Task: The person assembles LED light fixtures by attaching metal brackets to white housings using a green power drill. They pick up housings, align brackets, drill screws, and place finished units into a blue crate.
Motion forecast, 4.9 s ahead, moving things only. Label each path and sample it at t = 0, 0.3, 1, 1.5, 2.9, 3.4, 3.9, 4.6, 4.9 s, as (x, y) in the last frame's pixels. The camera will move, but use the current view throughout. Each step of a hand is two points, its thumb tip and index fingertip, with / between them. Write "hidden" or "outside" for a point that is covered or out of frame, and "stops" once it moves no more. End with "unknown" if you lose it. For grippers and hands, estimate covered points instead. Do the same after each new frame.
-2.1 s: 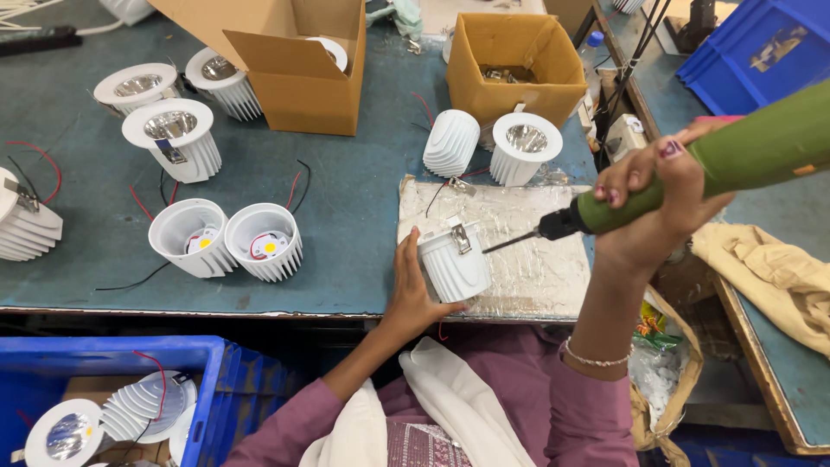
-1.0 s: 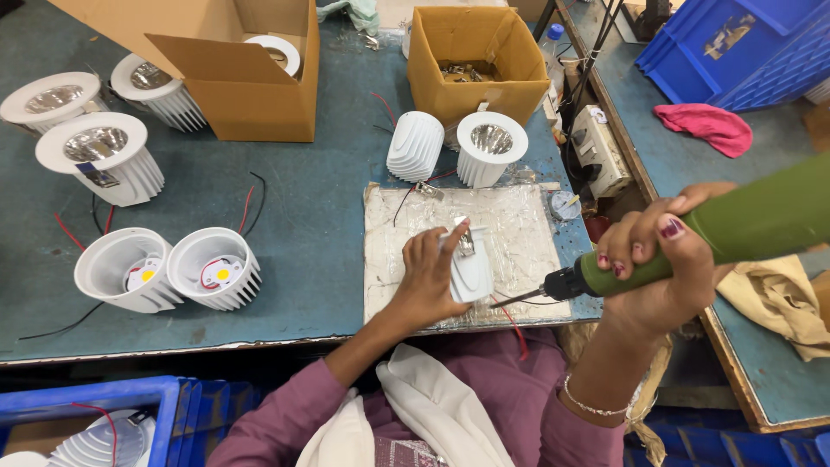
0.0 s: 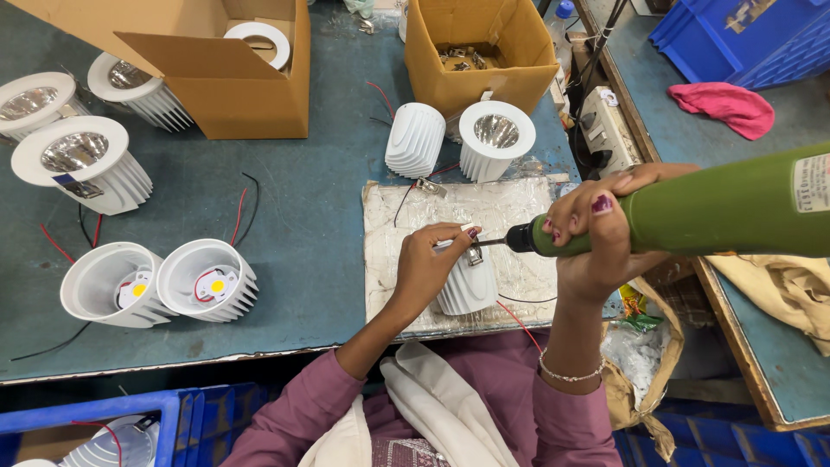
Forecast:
green electric screwdriver: (694, 214) (685, 211) (656, 181) (665, 192) (763, 126) (763, 126) hidden hidden hidden
white downlight with reflector and spring clips: (466, 275) (466, 272) (464, 273) (473, 270) (468, 277) (470, 270) (447, 237) (113, 399) (229, 373)
left hand: (472, 234)/(469, 242) (469, 234)/(470, 237) (469, 233)/(472, 233) (471, 228)/(476, 229) (460, 235)/(477, 230) (464, 233)/(474, 227) (413, 235)/(384, 220) (82, 456)/(113, 395) (185, 414)/(218, 367)
right hand: (604, 195)/(628, 187) (588, 196)/(614, 185) (573, 173)/(597, 162) (578, 186)/(604, 173) (466, 269)/(488, 254) (465, 257)/(486, 262) (426, 269)/(471, 226) (335, 318)/(348, 262) (316, 403)/(290, 339)

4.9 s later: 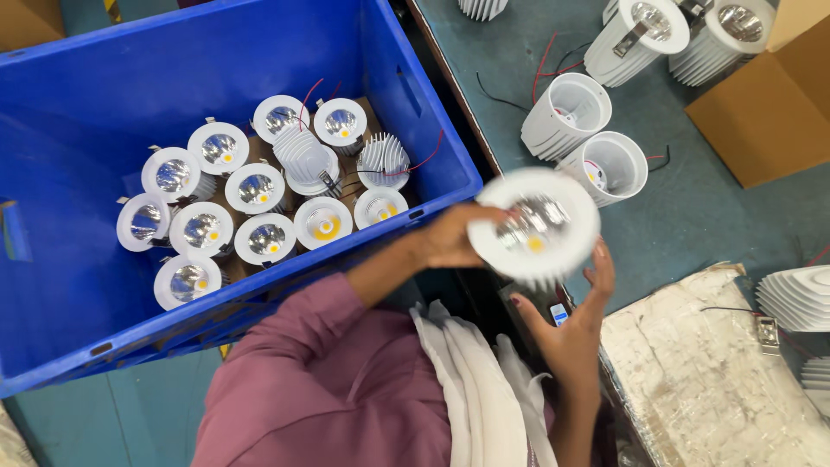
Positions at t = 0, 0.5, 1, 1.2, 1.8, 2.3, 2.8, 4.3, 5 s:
white downlight with reflector and spring clips: (536, 228) (630, 270) (358, 17) (334, 35) (344, 109) (346, 97) (348, 104) (361, 130) (386, 135)
left hand: (503, 212)/(529, 217) (590, 282)/(613, 241) (330, 17)/(379, 1) (304, 31)/(351, 21) (313, 92)/(357, 87) (316, 87)/(362, 81) (318, 87)/(349, 114) (382, 104)/(317, 88) (544, 111)/(496, 50)
right hand: (529, 306)/(586, 266) (628, 347)/(683, 296) (676, 334)/(692, 326) (672, 332)/(681, 326) (675, 340)/(677, 331) (681, 342)/(681, 333) (682, 340)/(683, 330) (682, 346)/(685, 336) (679, 353)/(679, 343)

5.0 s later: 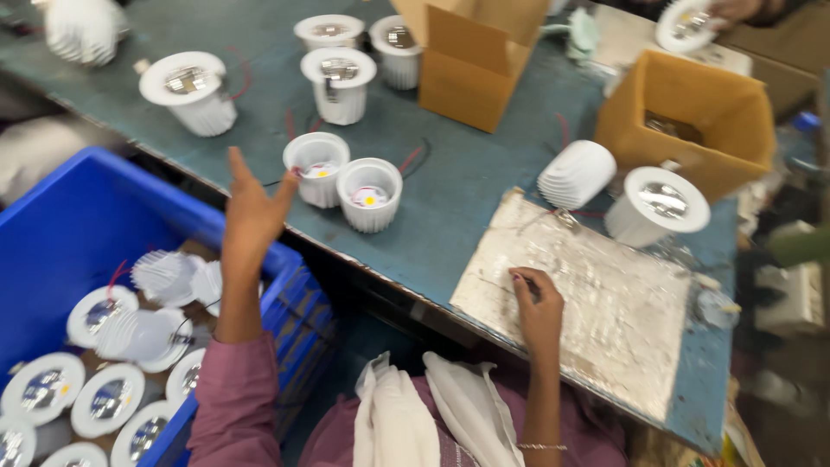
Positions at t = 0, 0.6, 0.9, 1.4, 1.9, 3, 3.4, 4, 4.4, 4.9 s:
white finned LED housing: (318, 167) (340, 140) (446, 136) (519, 140) stops
white finned LED housing: (370, 193) (380, 187) (439, 186) (486, 168) stops
white finned LED housing: (576, 174) (576, 174) (576, 174) (576, 174) (581, 172) (566, 145) stops
metal spring clip bracket: (567, 221) (567, 221) (567, 221) (567, 221) (567, 221) (593, 226) (557, 275) (526, 285) (528, 294) (547, 285)
left hand: (296, 174)/(225, 152) (362, 169)/(357, 153) (437, 164)/(442, 147) (549, 143)/(551, 113) (590, 195)/(594, 127) (582, 230)/(598, 226) (548, 272)/(554, 262) (516, 288)/(522, 283) (518, 304)/(526, 303) (542, 293)/(545, 278)
right hand: (518, 280)/(514, 273) (522, 276)/(515, 272) (524, 275)/(517, 270) (532, 275)/(524, 269) (538, 275)/(531, 270) (555, 281)/(551, 272) (542, 284)/(558, 272) (532, 284)/(517, 286) (539, 282)/(520, 299) (556, 288)/(542, 291)

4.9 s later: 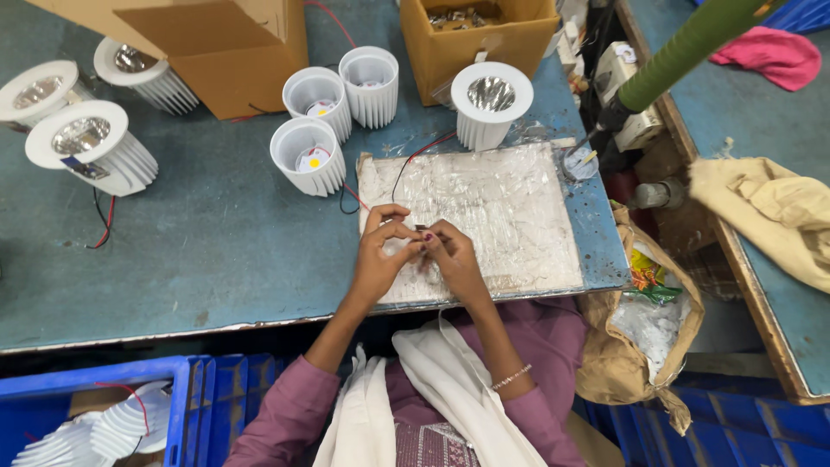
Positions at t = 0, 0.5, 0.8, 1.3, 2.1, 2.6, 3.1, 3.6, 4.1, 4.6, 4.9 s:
white downlight with reflector: (489, 104) (493, 102) (494, 104) (485, 188) (467, 238) (462, 233) (457, 227) (453, 224) (447, 229) (446, 223) (443, 220)
metal spring clip bracket: (423, 236) (550, 225) (558, 236) (558, 235) (538, 224) stops
left hand: (423, 245)/(418, 231) (487, 137)/(496, 95) (482, 118)/(497, 101) (471, 175)/(477, 160) (467, 290)/(459, 200) (464, 276)/(453, 199) (459, 274)/(450, 191) (454, 279)/(454, 195) (448, 279)/(453, 196) (449, 275)/(449, 193) (454, 271)/(445, 188)
right hand: (433, 233)/(425, 241) (535, 220)/(553, 229) (544, 218)/(554, 228) (550, 221)/(561, 224) (445, 262)/(493, 199) (442, 269)/(494, 181) (467, 270)/(472, 180) (473, 275)/(478, 189) (470, 280)/(478, 192) (471, 277)/(477, 190) (468, 269)/(472, 180)

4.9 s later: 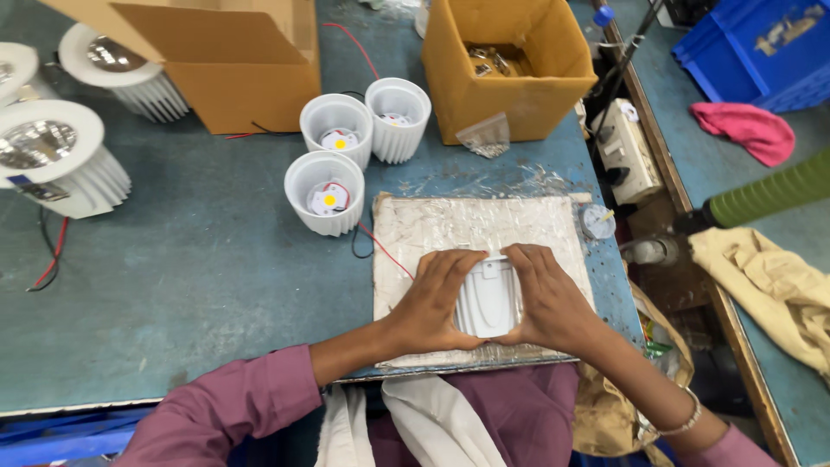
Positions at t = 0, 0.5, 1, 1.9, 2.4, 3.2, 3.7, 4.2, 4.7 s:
white downlight with reflector: (488, 296) (485, 297) (487, 295) (504, 287) (490, 273) (470, 252) (493, 282) (488, 286) (484, 284)
left hand: (481, 341)/(484, 255) (485, 345)/(481, 256) (482, 343)/(480, 253) (492, 314)/(489, 266) unknown
right hand: (493, 337)/(509, 247) outside/(377, 463) (491, 377)/(468, 337) outside (414, 10)/(415, 11) outside (424, 105)/(435, 89) (507, 287)/(514, 277) (551, 293)/(577, 280)

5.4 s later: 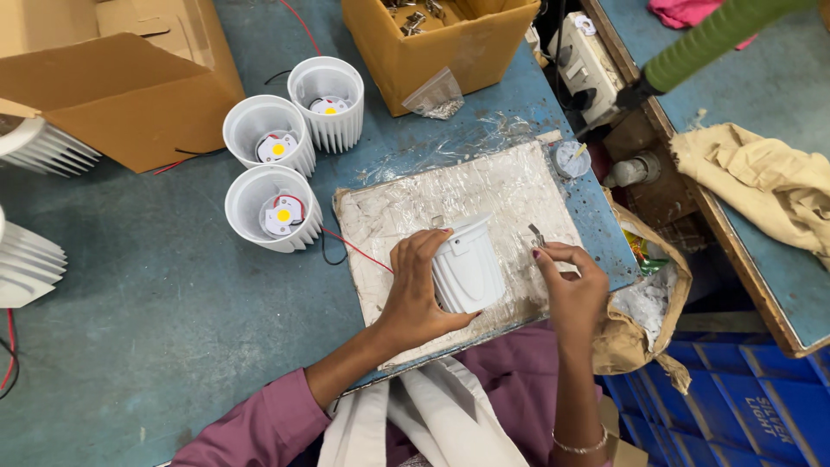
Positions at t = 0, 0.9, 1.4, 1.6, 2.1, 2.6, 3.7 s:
white downlight with reflector: (466, 266) (465, 262) (455, 270) (453, 271) (453, 272) (456, 265) (449, 272)
metal spring clip bracket: (538, 239) (458, 236) (452, 237) (451, 243) (442, 243) stops
left hand: (476, 310)/(447, 232) (476, 308)/(446, 233) (436, 248)/(444, 225) (441, 236)/(451, 222) stops
right hand: (538, 251)/(542, 248) (456, 261)/(464, 252) (451, 265)/(459, 256) (449, 266)/(456, 258) (448, 279)/(450, 261) (503, 261)/(501, 242) (455, 255)/(456, 246)

